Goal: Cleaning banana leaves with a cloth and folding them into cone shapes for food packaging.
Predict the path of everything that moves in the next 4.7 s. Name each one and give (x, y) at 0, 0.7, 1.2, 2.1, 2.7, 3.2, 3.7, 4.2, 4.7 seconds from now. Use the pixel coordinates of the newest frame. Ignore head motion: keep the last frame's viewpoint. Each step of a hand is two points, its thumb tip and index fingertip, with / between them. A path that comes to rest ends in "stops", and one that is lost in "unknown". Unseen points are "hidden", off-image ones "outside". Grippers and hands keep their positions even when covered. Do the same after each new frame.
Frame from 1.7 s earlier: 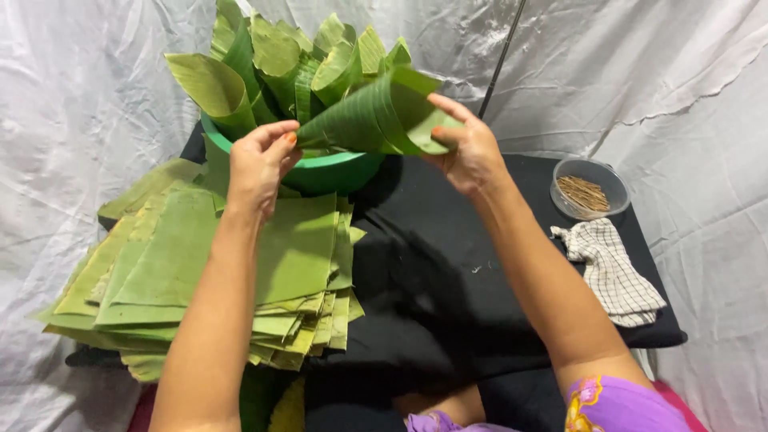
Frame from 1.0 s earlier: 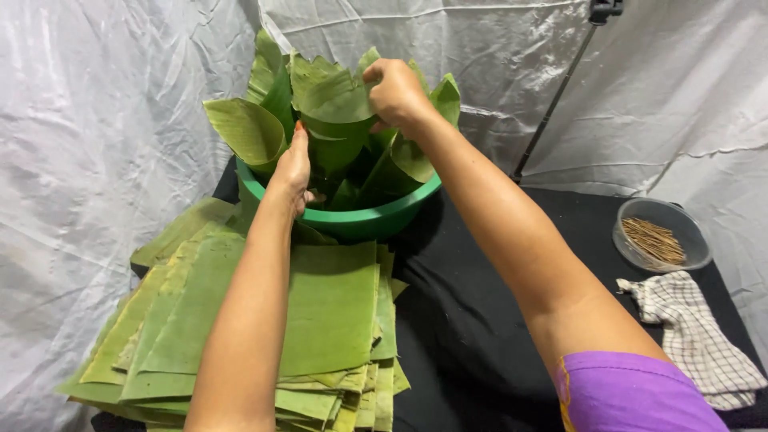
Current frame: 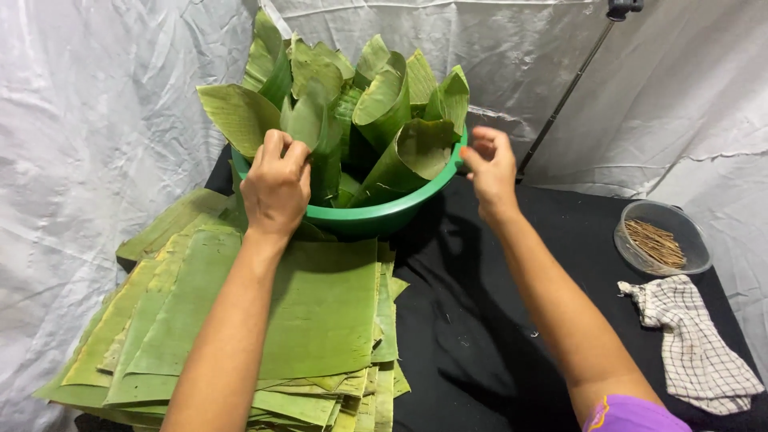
rolled banana leaf cone: (314, 134) (345, 147) stops
green plastic basin of leaf cones: (350, 182) (350, 178) (344, 174) (363, 176) (363, 172) (363, 172) (363, 172) (351, 167) (325, 166)
black tablecloth: (480, 324) (480, 324) (480, 324) (480, 324) (480, 324) (468, 314) (465, 315) (468, 305) (465, 300)
left hand: (303, 161)/(301, 161) (273, 186)/(263, 185) (294, 194)/(282, 204) (295, 195)/(282, 196) (249, 219)/(232, 215) (262, 240)/(236, 225) (261, 213)/(240, 180) (382, 206)/(403, 191) (387, 210)/(396, 197)
right hand: (462, 147)/(476, 132) (443, 148)/(454, 136) (443, 124)/(450, 122) (456, 154)/(463, 145) (409, 232)/(408, 219) (453, 208)/(454, 201) (461, 177)/(463, 181) (518, 186)/(514, 185) (526, 190)/(540, 180)

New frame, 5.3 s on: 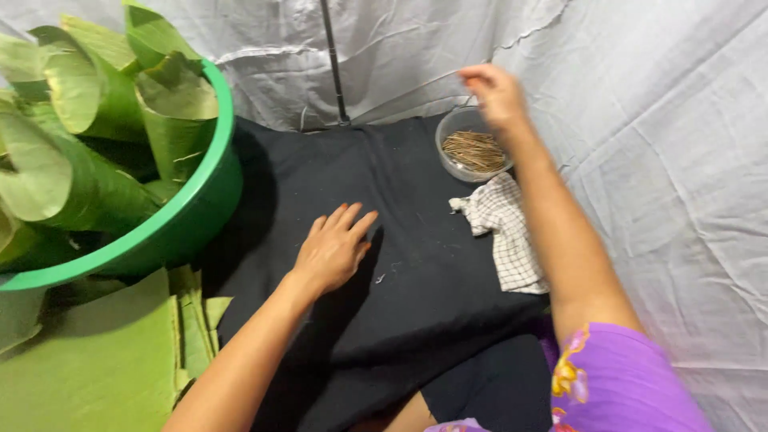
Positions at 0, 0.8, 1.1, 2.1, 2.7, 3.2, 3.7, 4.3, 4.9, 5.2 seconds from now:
black tablecloth: (330, 294) (318, 254) (319, 250) (331, 281) (276, 349) stops
clear plastic tub of toothpicks: (475, 146) (484, 148) (473, 151) (464, 135) stops
flat rectangular banana leaf: (78, 366) (78, 366) (78, 366) (78, 366) (78, 366) (78, 366) (78, 366) (35, 391) (24, 412) (31, 418)
left hand: (364, 246)/(369, 214) (450, 164)/(446, 156) (442, 160)/(434, 155) (354, 320)/(319, 287) (300, 365)/(268, 328) outside outside outside outside outside
right hand: (470, 86)/(461, 74) (514, 135)/(512, 136) (520, 132)/(523, 133) (554, 203)/(556, 213) (361, 300)/(349, 271) (200, 359)/(182, 339) outside/(119, 399) (163, 321)/(168, 256) (160, 341)/(149, 281) (141, 316)/(141, 252)

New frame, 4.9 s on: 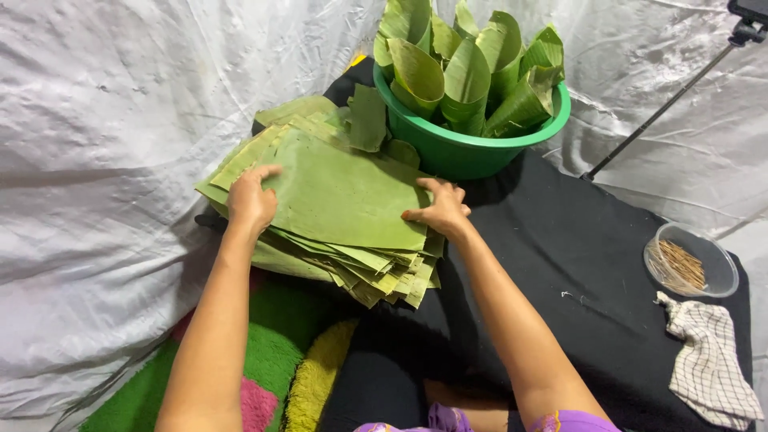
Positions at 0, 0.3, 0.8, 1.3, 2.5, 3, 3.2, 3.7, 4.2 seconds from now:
flat rectangular banana leaf: (346, 190) (349, 192) (376, 184) (470, 206) (566, 281) (560, 283) (558, 283) (544, 279) (555, 284)
white checkered cloth: (707, 358) (707, 358) (707, 358) (707, 358) (707, 358) (734, 387) (710, 380) (676, 326) (562, 282)
left hand: (272, 190)/(279, 170) (270, 197)/(276, 179) (286, 204)/(299, 177) (386, 222)/(408, 196) (515, 273)/(530, 254) (516, 273)/(530, 251) (517, 275)/(528, 251) (504, 270)/(511, 244) (500, 270)/(509, 245)
right hand: (403, 216)/(419, 182) (418, 193)/(444, 163) (452, 210)/(456, 200) (554, 241)/(561, 233) (676, 320)/(686, 307) (684, 317)/(686, 301) (699, 322)/(702, 312) (691, 302)/(694, 281) (534, 260)/(538, 237)

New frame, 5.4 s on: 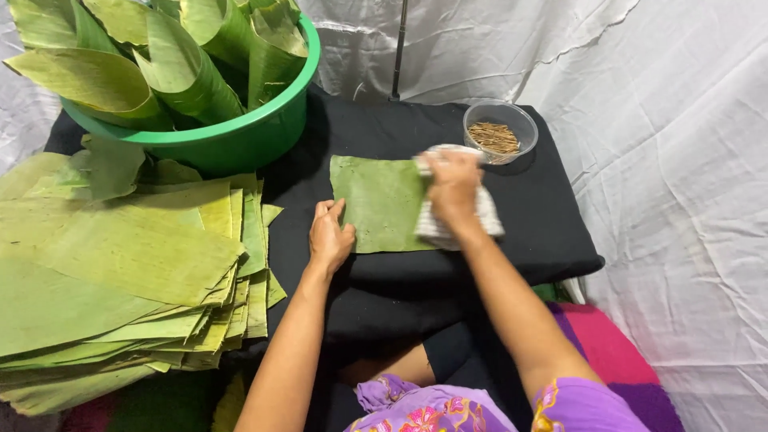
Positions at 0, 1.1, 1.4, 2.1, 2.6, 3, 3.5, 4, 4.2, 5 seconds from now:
white checkered cloth: (457, 198) (390, 210) (466, 197) (436, 214) (416, 218) (446, 215) (402, 204) (465, 192) (476, 190) (490, 208)
right hand: (438, 180)/(424, 159) (373, 200)/(353, 186) (460, 188)/(441, 170) (420, 209)/(405, 187) (409, 203)/(384, 186) (435, 209)/(414, 192) (393, 191)/(372, 175) (454, 183)/(438, 164) (468, 174)/(454, 154) (486, 191)/(474, 174)

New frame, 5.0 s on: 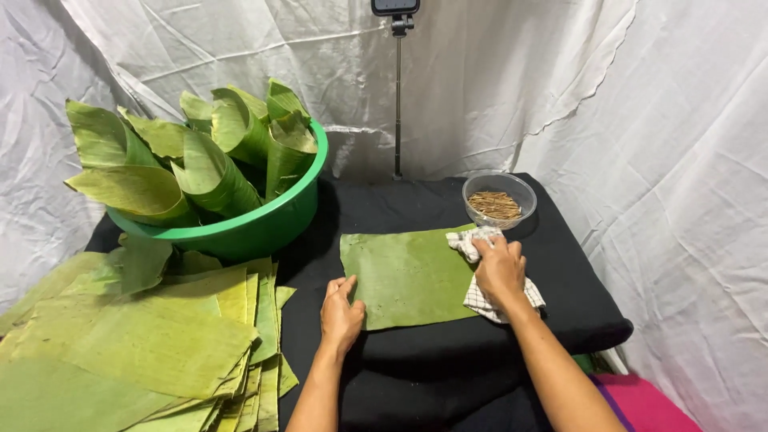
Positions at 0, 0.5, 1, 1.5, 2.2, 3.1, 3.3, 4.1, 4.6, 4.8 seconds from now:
flat rectangular banana leaf: (418, 278) (426, 278) (414, 278) (410, 275) (383, 262) (434, 295) (431, 298) (422, 295) (427, 290) (420, 290)
white checkered cloth: (494, 276) (404, 272) (466, 272) (475, 298) (568, 298) (568, 297) (538, 271) (503, 284) (404, 302) (451, 282)
left hand: (359, 307)/(355, 278) (356, 306)/(353, 281) (356, 307)/(354, 279) (356, 304)/(352, 277) (329, 286)/(324, 253) (358, 302)/(344, 268) (360, 306)/(355, 279) (357, 309)/(354, 279) stops
right hand: (487, 260)/(474, 244) (391, 262)/(376, 246) (448, 257)/(431, 240) (474, 292)/(444, 277) (421, 280)/(403, 240) (560, 280)/(541, 263) (532, 250)/(521, 223) (476, 261)/(463, 251) (380, 296)/(360, 280) (437, 274)/(416, 257)

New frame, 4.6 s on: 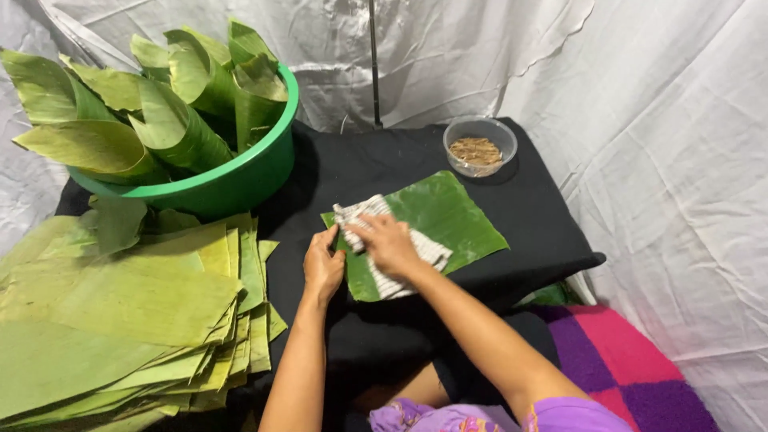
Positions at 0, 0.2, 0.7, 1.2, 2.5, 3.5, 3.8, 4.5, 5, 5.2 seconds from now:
white checkered cloth: (391, 246) (438, 225) (397, 240) (476, 219) (385, 252) (459, 259) (418, 287) (406, 241) (477, 211) (421, 232)
right hand: (367, 242)/(347, 228) (423, 220)/(402, 204) (373, 230)/(357, 226) (461, 206)/(439, 194) (366, 253)/(344, 243) (444, 254)/(427, 255) (411, 286)/(387, 288) (395, 244)/(371, 231) (465, 212)/(449, 193) (411, 247)/(392, 219)

